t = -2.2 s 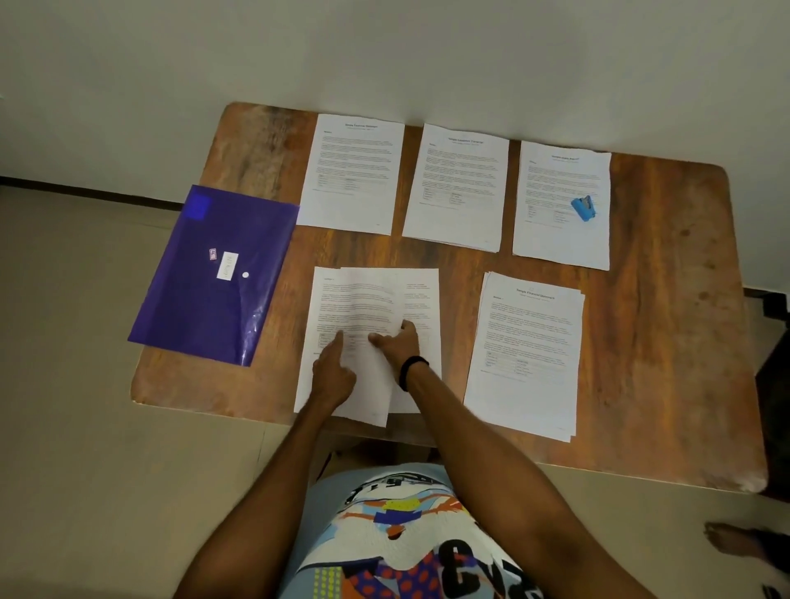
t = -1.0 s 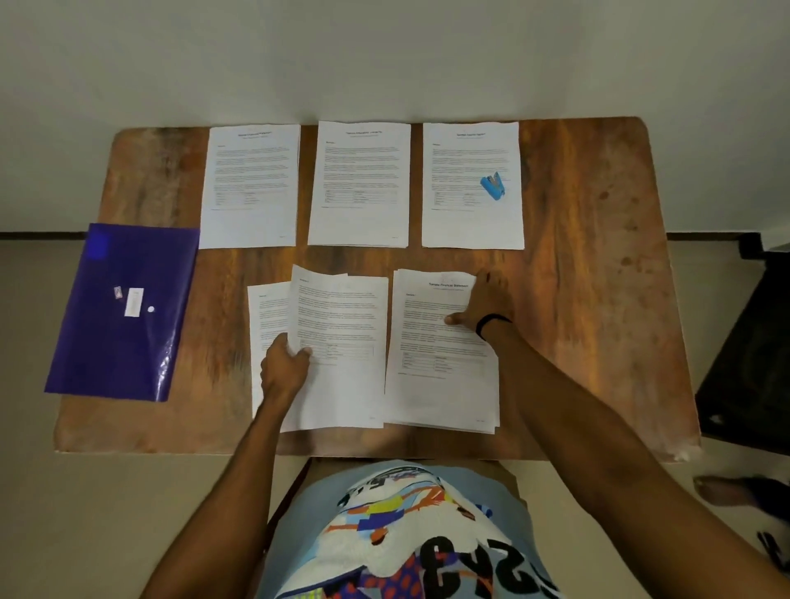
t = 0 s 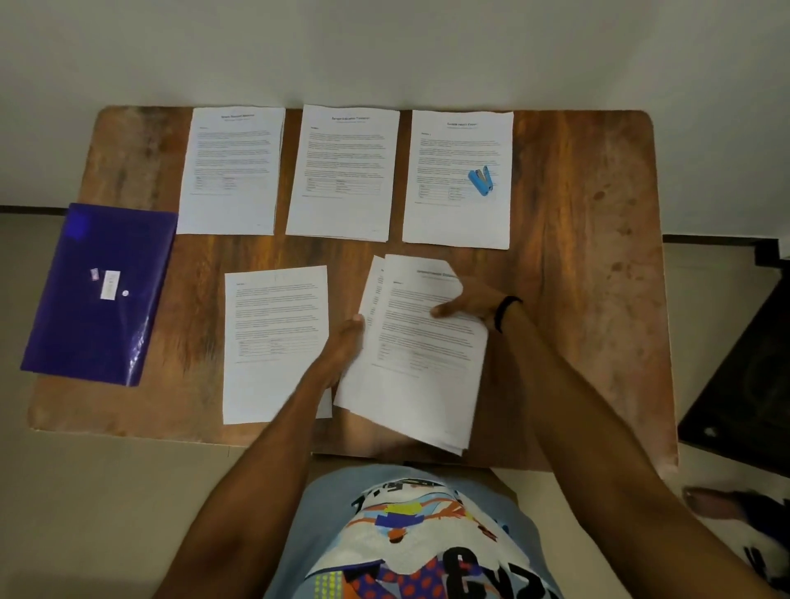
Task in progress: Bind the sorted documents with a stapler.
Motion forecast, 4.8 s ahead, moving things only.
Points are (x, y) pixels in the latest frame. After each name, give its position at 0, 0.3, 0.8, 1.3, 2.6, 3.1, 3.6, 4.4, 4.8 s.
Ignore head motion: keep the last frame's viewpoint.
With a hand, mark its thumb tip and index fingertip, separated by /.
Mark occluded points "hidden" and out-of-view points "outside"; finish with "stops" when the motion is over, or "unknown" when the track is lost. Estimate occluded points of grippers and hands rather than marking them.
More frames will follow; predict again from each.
stack of printed documents: (417, 352) (407, 341) (399, 329) (314, 343) (253, 297) (247, 325) (277, 314) (231, 353) (234, 324)
left hand: (366, 317)/(368, 320) (380, 335)/(376, 327) (356, 333)/(353, 315) (265, 347)/(265, 336) (198, 336)/(187, 312) (190, 345)/(157, 319) unknown
right hand: (436, 321)/(430, 303) (409, 303)/(429, 271) (424, 317)/(423, 302) (329, 332)/(337, 314) (270, 321)/(285, 297) unknown

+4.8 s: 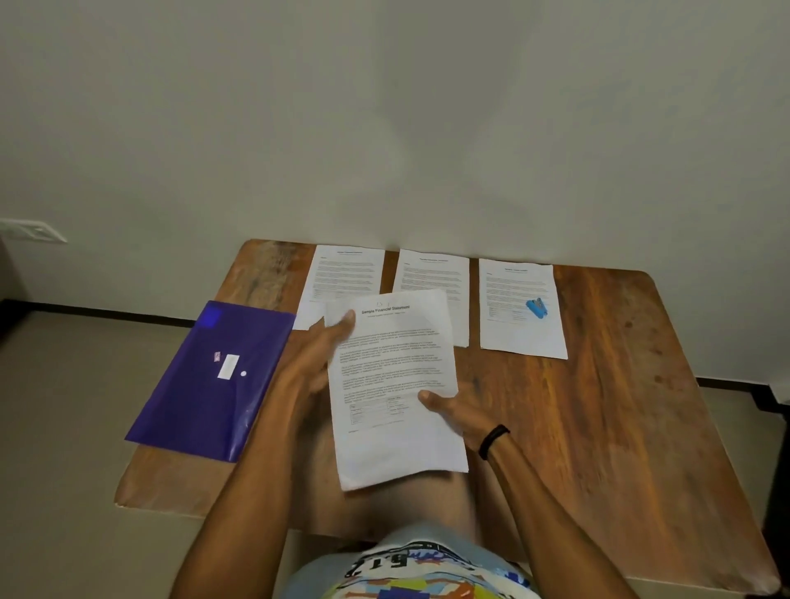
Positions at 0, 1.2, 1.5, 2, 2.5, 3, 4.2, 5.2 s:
stack of printed documents: (394, 384) (406, 391) (405, 378) (401, 406) (401, 392) (411, 365) (418, 353) (415, 373)
left hand: (361, 320)/(367, 313) (361, 397)/(355, 394) (371, 368)/(373, 355) (345, 305)/(358, 317) (362, 333)/(367, 330) (353, 367)/(360, 359) (354, 381)/(346, 369) (345, 382)/(347, 397)
right hand: (419, 396)/(415, 380) (440, 409)/(442, 405) (439, 393)/(434, 377) (425, 400)/(415, 387) (426, 385)/(424, 368) (430, 385)/(441, 364) stops

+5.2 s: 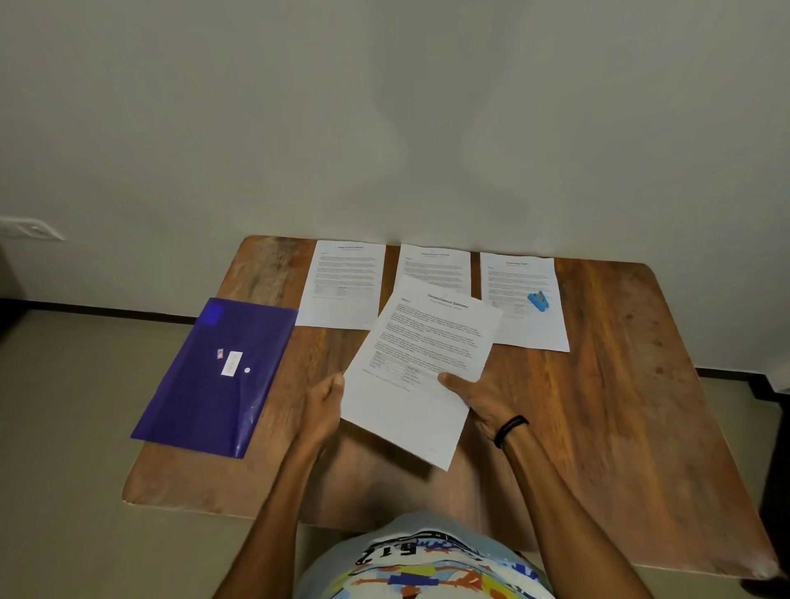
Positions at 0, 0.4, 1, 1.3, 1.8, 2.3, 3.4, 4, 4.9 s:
stack of printed documents: (420, 368) (425, 376) (419, 396) (420, 395) (427, 388) (436, 344) (413, 389) (378, 385) (452, 351)
small blue stapler: (538, 300) (538, 300) (538, 300) (538, 300) (538, 300) (544, 294) (513, 291) (466, 300) (545, 330)
left hand: (350, 379)/(353, 393) (338, 339)/(365, 346) (352, 278)/(364, 302) (369, 307)/(381, 306) (407, 323)/(401, 323) (438, 289)/(431, 287) (465, 323)/(449, 317) (428, 324)/(418, 315) (459, 298)/(453, 302)
right hand: (438, 378)/(442, 356) (448, 385)/(443, 361) (435, 397)/(430, 366) (436, 394)/(432, 364) (451, 385)/(452, 363) (534, 306)/(544, 298) (495, 310)/(483, 278) (455, 310)/(447, 291) (536, 333)/(545, 335)

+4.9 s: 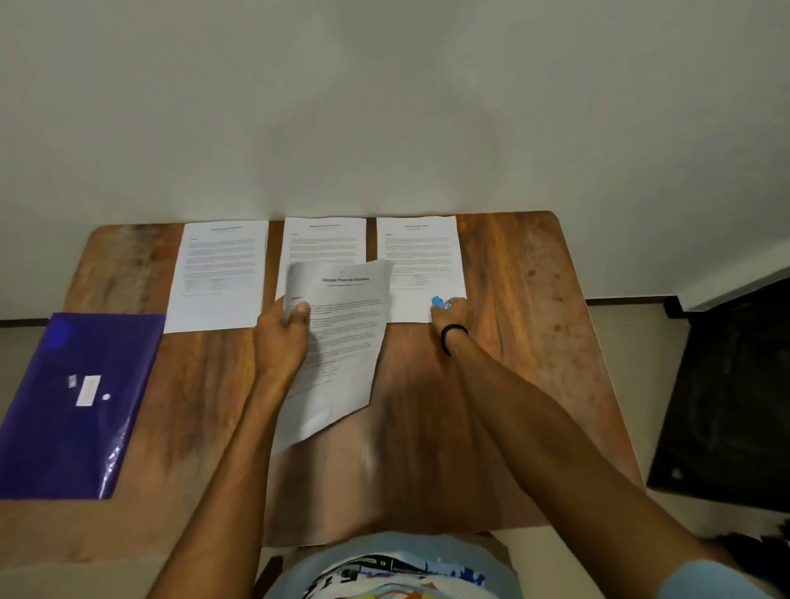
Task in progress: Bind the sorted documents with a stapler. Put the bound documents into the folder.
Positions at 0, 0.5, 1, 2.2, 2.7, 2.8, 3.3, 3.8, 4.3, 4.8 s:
stack of printed documents: (333, 346) (369, 353) (420, 348) (514, 276) stops
small blue stapler: (439, 304) (440, 267) (452, 265) (452, 265) (486, 260) (495, 274) stops
purple plastic folder: (77, 400) (77, 400) (77, 400) (77, 400) (77, 400) (77, 400) (77, 400) (84, 402) (91, 425) (197, 411)
left hand: (303, 303)/(303, 305) (342, 304)/(339, 308) (389, 300)/(390, 301) (467, 325)/(467, 321) (410, 339)/(413, 337) (405, 343)/(409, 339) (337, 410)/(349, 402) (127, 421)/(122, 421) (136, 435)/(133, 432) (237, 481)/(235, 467)
right hand: (430, 308)/(442, 308) (432, 270)/(451, 265) (471, 350)/(455, 340) (494, 292)/(497, 284) (475, 270)/(484, 270) (485, 283)/(498, 282) (412, 351)/(413, 357) (256, 416)/(255, 423) (138, 409)/(166, 413) (240, 398)/(238, 396)

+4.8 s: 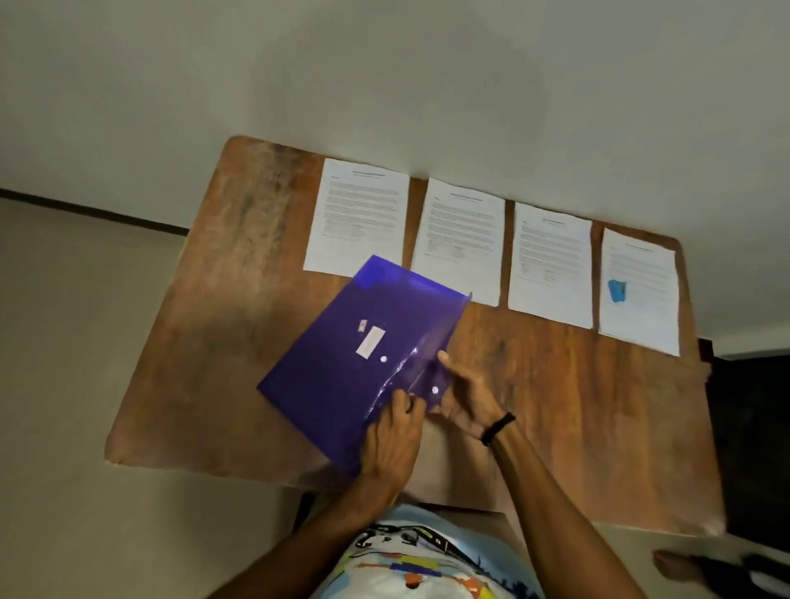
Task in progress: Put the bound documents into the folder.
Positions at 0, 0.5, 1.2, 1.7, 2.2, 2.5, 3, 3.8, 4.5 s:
stack of printed documents: (639, 290) (639, 290) (639, 290) (639, 290) (639, 290) (639, 290) (639, 290) (638, 315) (620, 314)
small blue stapler: (617, 290) (617, 290) (617, 290) (617, 290) (617, 290) (608, 286) (571, 291) stops
purple plastic folder: (364, 358) (478, 382) (463, 417) (456, 412) (447, 408) stops
left hand: (407, 436)/(414, 423) (517, 454)/(496, 424) (531, 445)/(524, 432) (536, 437)/(521, 420) (530, 409)/(530, 407) (521, 395)/(515, 395) (505, 378)/(500, 379) (613, 328)/(604, 337) (605, 365)/(592, 335)
right hand: (437, 361)/(420, 355) (530, 471)/(511, 443) (556, 428)/(568, 426) (560, 410)/(571, 416) (621, 310)/(630, 308) (603, 291)/(610, 289) (593, 312)/(611, 304) (614, 356)/(617, 349) (642, 362)/(655, 361)

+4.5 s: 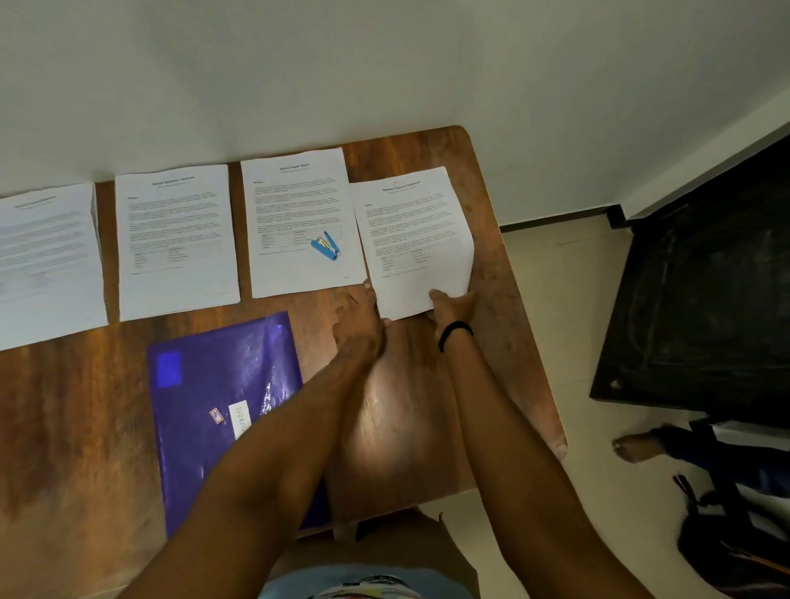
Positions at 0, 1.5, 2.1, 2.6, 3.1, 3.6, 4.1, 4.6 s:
stack of printed documents: (413, 242) (291, 371) (376, 367) (360, 375) (346, 383) (346, 384) (327, 377) (291, 394)
purple plastic folder: (232, 426) (232, 426) (255, 415) (215, 410) (219, 405) (222, 404) (218, 408) (217, 421)
left hand: (386, 317)/(366, 287) (229, 408)/(219, 376) (316, 455)/(269, 437) (277, 458)/(269, 432) (305, 461)/(273, 427) (272, 447)/(234, 428) (245, 454)/(228, 429) (251, 460)/(225, 435)
right hand: (426, 296)/(452, 285) (302, 396)/(300, 366) (374, 406)/(381, 379) unknown

